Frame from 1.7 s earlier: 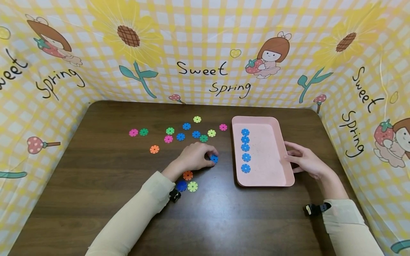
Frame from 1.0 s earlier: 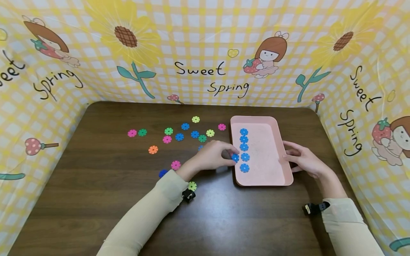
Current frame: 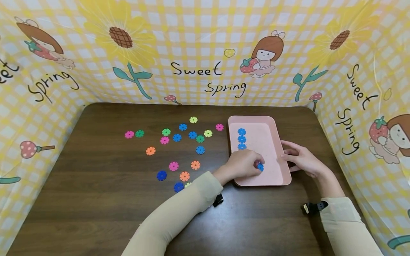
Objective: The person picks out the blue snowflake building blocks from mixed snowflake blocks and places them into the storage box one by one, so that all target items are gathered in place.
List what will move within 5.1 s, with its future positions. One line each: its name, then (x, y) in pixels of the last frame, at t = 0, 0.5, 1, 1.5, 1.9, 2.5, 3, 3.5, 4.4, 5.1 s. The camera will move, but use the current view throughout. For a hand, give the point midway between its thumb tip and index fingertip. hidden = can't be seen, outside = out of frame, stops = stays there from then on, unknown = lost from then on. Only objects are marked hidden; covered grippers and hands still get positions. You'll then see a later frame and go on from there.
blue snowflake block: (200, 150) (200, 150) (200, 150) (200, 150) (199, 149) (199, 149) (200, 150) (204, 151) (257, 154) (260, 159)
left hand: (254, 167) (257, 166) (235, 155) (202, 146) (195, 148) (196, 149) (197, 150) (200, 149) (251, 153) (256, 155)

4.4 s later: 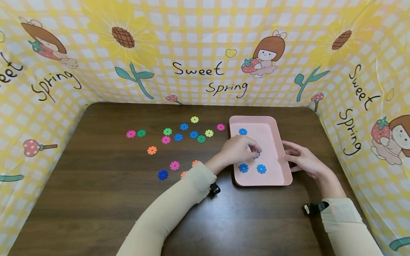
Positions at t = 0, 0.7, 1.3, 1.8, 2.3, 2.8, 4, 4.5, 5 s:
blue snowflake block: (178, 137) (178, 137) (178, 137) (178, 137) (178, 137) (178, 136) (181, 139) (193, 137) (229, 139)
left hand: (252, 153) (257, 155) (248, 146) (220, 134) (185, 133) (172, 137) (177, 139) (188, 138) (223, 139)

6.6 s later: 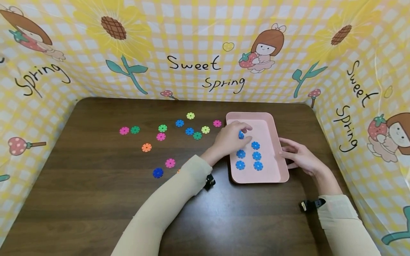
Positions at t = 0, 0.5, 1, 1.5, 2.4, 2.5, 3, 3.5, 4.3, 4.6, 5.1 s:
blue snowflake block: (179, 123) (179, 123) (180, 121) (179, 122) (182, 126) (183, 125) (197, 122) (226, 125) (253, 133) stops
left hand: (244, 134) (209, 121) (178, 118) (172, 123) (177, 124) (178, 123) (193, 120) (220, 124) (248, 134) (250, 135) (246, 131)

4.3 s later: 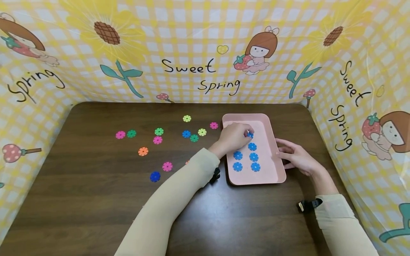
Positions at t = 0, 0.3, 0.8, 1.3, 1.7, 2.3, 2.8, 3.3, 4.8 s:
blue snowflake block: (186, 134) (186, 134) (186, 134) (186, 133) (185, 132) (185, 133) (183, 132) (197, 126) (249, 125)
left hand: (245, 135) (247, 136) (243, 132) (210, 127) (184, 129) (182, 134) (181, 133) (195, 128) (244, 126)

